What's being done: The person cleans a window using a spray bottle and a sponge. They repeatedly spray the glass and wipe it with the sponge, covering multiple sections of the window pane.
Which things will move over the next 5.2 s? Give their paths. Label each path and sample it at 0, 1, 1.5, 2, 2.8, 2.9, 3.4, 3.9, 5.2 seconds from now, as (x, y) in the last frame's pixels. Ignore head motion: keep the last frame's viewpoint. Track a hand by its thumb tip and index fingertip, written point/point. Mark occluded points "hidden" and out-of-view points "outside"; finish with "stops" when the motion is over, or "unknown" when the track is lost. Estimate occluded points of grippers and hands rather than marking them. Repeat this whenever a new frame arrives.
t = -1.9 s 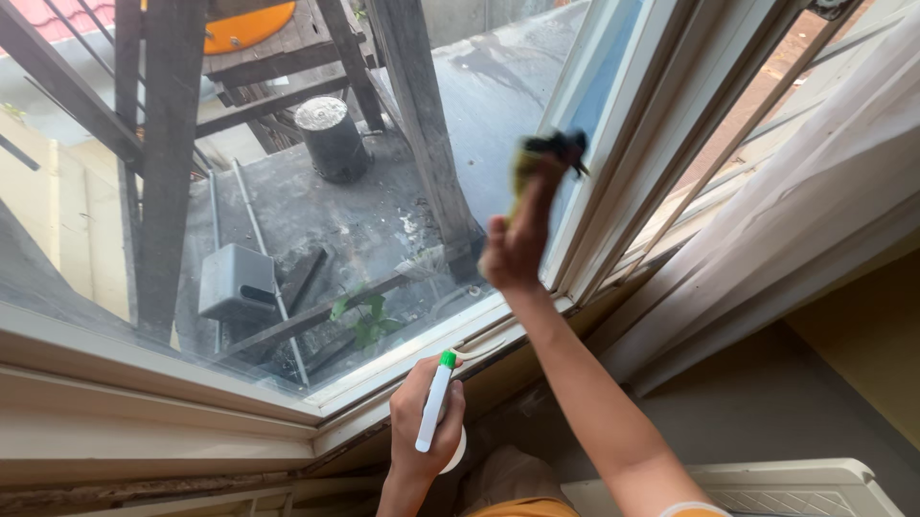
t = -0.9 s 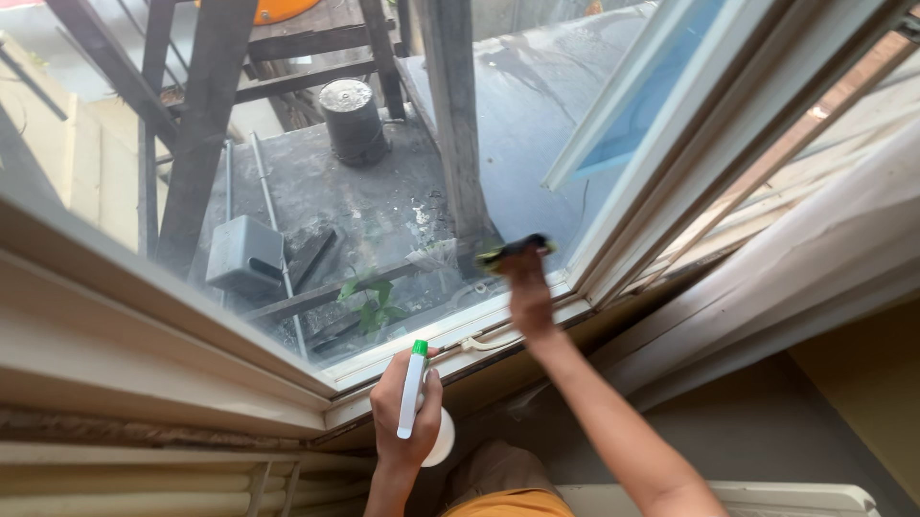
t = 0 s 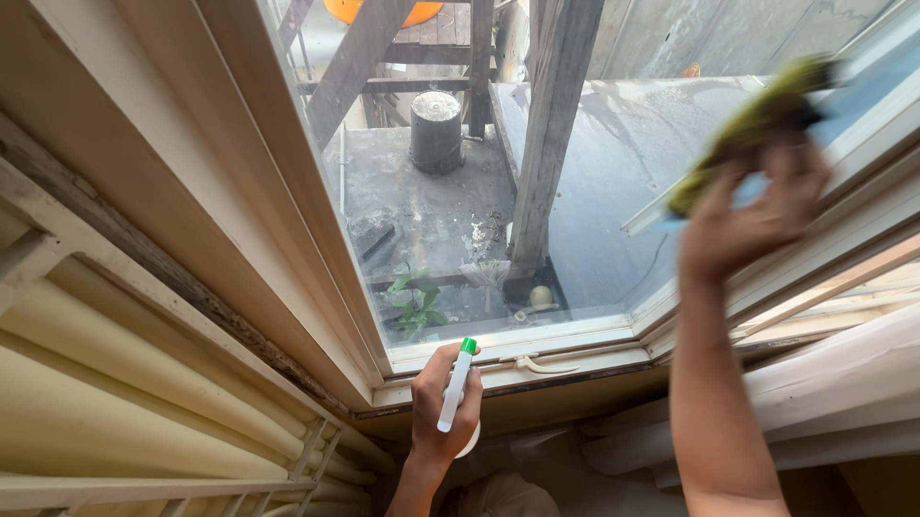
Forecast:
white spray bottle with green nozzle: (456, 395) (430, 397) (412, 416) (424, 401) (424, 434) (420, 438) (456, 459) (449, 437) (533, 288)
yellow-green and black sponge: (755, 126) (754, 140) (518, 260) (680, 45) (347, 205) (370, 247) (288, 70) (753, 121) (709, 197)
left hand: (473, 368)/(473, 348) (453, 360)/(448, 338) (431, 384)/(432, 364) (442, 373)/(444, 354) (442, 410)/(442, 388) (439, 414)/(440, 392) (468, 443)/(470, 422) (459, 419)/(460, 398) (549, 266)/(554, 246)
right hand: (736, 146)/(764, 129) (751, 155)/(796, 118) (521, 273)/(507, 269) (653, 100)/(694, 51) (368, 234)/(315, 223) (403, 260)/(351, 270) (372, 130)/(307, 89) (696, 130)/(733, 80) (675, 233)/(710, 198)

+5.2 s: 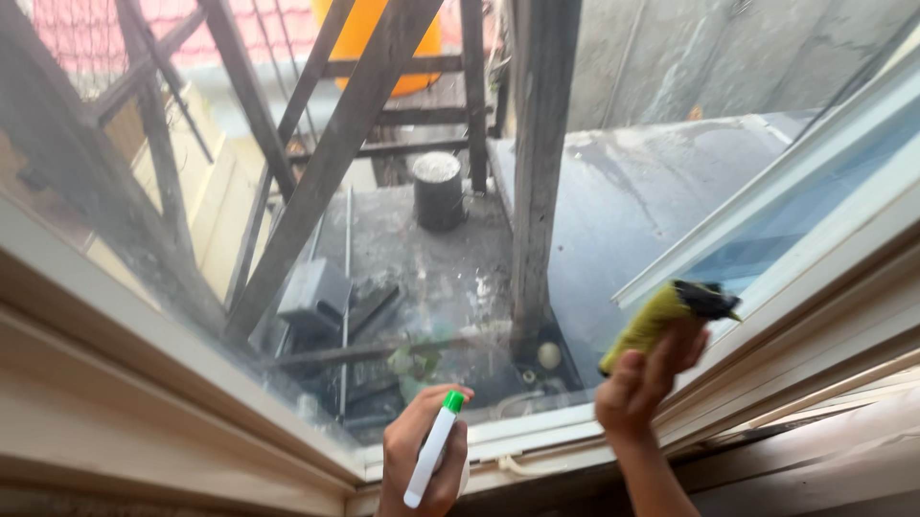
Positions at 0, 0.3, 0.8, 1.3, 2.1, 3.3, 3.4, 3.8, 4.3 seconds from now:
white spray bottle with green nozzle: (433, 454) (436, 450) (485, 455) (560, 442) (535, 473) (396, 466) (375, 477) (318, 512) outside
yellow-green and black sponge: (666, 317) (560, 375) (578, 311) (703, 277) (673, 269) (764, 235) (642, 250) (608, 356) (472, 406)
left hand: (458, 420)/(462, 394) (466, 420)/(470, 393) (522, 426)/(527, 392) (594, 419)/(598, 391) (572, 449)/(584, 420) (424, 435)/(430, 407) (404, 442)/(410, 412) (347, 476)/(357, 448) outside/(307, 516)
right hand: (627, 360)/(667, 318) (543, 395)/(544, 363) (569, 362)/(581, 321) (657, 334)/(687, 295) (625, 327)/(657, 291) (679, 296)/(737, 253) (583, 315)/(608, 276) (566, 371)/(602, 337) (458, 428)/(445, 404)

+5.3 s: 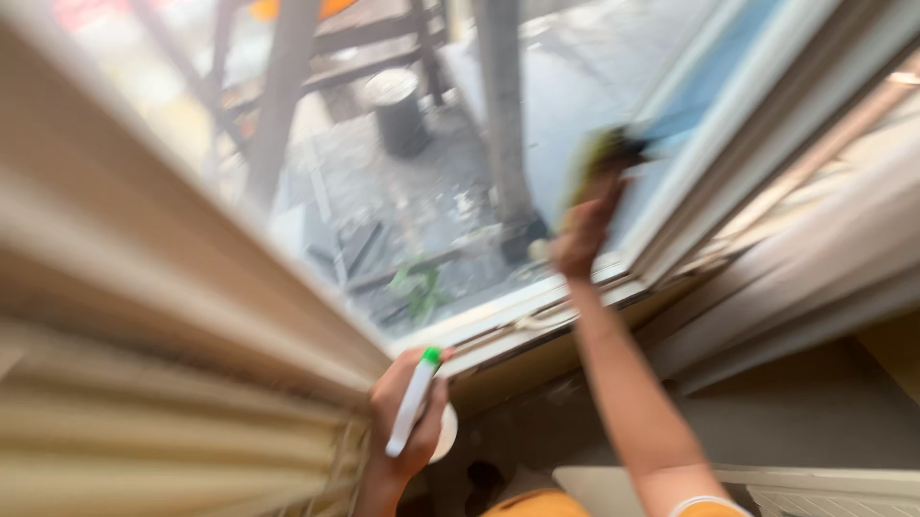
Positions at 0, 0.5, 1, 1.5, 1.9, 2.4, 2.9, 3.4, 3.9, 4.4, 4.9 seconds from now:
white spray bottle with green nozzle: (414, 406) (494, 353) (504, 354) (492, 359) (496, 342) (461, 362) (452, 373) (436, 372) (410, 384) (403, 386) (433, 366)
yellow-green and black sponge: (604, 161) (630, 219) (602, 252) (606, 234) (545, 281) (508, 261) (562, 244) (593, 220) (597, 227) (509, 271) (496, 254)
left hand: (436, 374)/(442, 353) (513, 332)/(522, 315) (523, 337)/(532, 321) (511, 339)/(518, 324) (512, 325)/(515, 314) (479, 341)/(480, 326) (467, 350)/(470, 335) (452, 349)/(454, 334) (425, 359)/(426, 345) (417, 360)/(420, 346) (449, 341)/(450, 327)
right hand: (592, 207)/(616, 169) (647, 227)/(653, 212) (625, 248)/(609, 247) (626, 236)/(613, 239) (571, 281)/(556, 271) (479, 299)/(507, 262) (545, 266)/(575, 241) (567, 241)/(602, 214) (574, 240)/(604, 210) (497, 298)/(493, 268) (480, 294)/(492, 247)

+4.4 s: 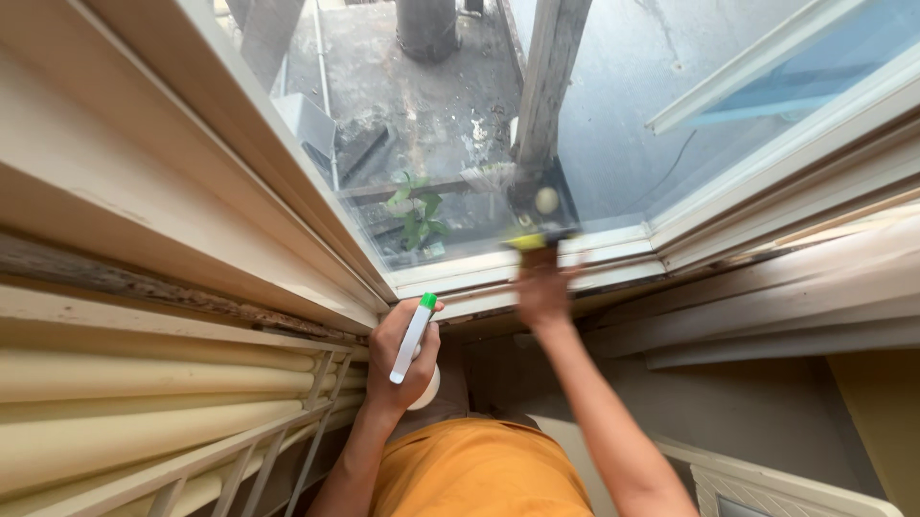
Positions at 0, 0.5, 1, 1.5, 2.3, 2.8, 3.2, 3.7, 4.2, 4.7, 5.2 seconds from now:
white spray bottle with green nozzle: (411, 346) (451, 334) (447, 328) (419, 336) (405, 372) (360, 391) (362, 387) (356, 376) (337, 379) (338, 380) (376, 361)
yellow-green and black sponge: (539, 238) (536, 219) (646, 128) (791, 115) (737, 148) (578, 219) (463, 148) outside (407, 46) (383, 229) (403, 219)
left hand: (431, 321)/(437, 306) (474, 310)/(478, 294) (469, 305)/(477, 289) (439, 310)/(445, 292) (433, 340)/(430, 304) (382, 357)/(380, 333) (386, 355)/(388, 331) (379, 345)/(382, 323) (354, 350)/(361, 335) (359, 350)/(365, 334) (400, 340)/(409, 326)
right hand: (519, 263)/(523, 231) (507, 259)/(536, 211) (570, 199)/(643, 147) (734, 159)/(808, 123) (701, 184)/(778, 130) (552, 242)/(567, 196) (444, 219)/(474, 162) (584, 61)/outside (418, 176)/(380, 72) (421, 258)/(358, 235) (435, 254)/(400, 209)

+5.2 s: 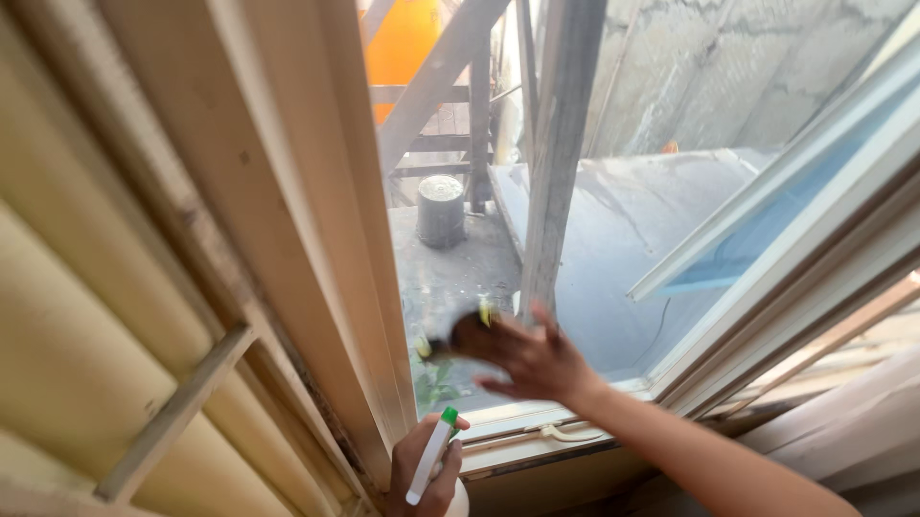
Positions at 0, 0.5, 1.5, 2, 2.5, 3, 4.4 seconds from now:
white spray bottle with green nozzle: (431, 461) (472, 448) (521, 442) (605, 430) (669, 386) (631, 393) (612, 412)
yellow-green and black sponge: (460, 337) (721, 138) (700, 304) (648, 296) (664, 345) (755, 258) outside
left hand: (451, 441)/(459, 428) (495, 426)/(504, 412) (547, 435)/(560, 424) (630, 409)/(645, 391) (697, 375)/(699, 355) (656, 380)/(664, 363) (637, 399)/(643, 383)
right hand: (481, 367)/(462, 329) (616, 241)/(645, 186) (656, 322)/(684, 277) (611, 329)/(651, 289) (639, 356)/(673, 330) (717, 282)/(762, 245) (858, 186)/(899, 145)

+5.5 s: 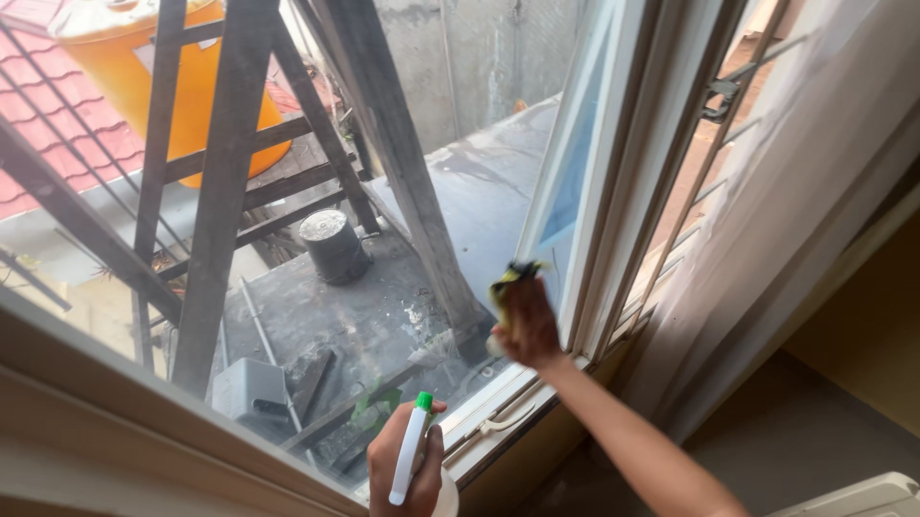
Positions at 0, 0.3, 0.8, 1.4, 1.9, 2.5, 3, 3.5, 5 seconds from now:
white spray bottle with green nozzle: (411, 454) (403, 454) (367, 462) (307, 493) (293, 507) (298, 516) outside outside (323, 489)
yellow-green and black sponge: (515, 287) (501, 114) (550, 147) (488, 188) (384, 283) (265, 318) (253, 95) (334, 153) (422, 210)
left hand: (433, 426)/(438, 402) (423, 426)/(428, 404) (386, 431)/(388, 407) (328, 455)/(329, 431) (315, 470)/(316, 449) (318, 483)/(322, 461) (304, 491)/(303, 469) (298, 484)/(300, 461) (345, 456)/(354, 437)
right hand: (489, 311)/(499, 263) (472, 196)/(503, 132) (522, 194)/(555, 140) (466, 226)/(465, 177) (391, 290)/(380, 269) (305, 319)/(294, 314) (285, 183)/(266, 141) (330, 209)/(304, 155) (424, 241)/(422, 224)

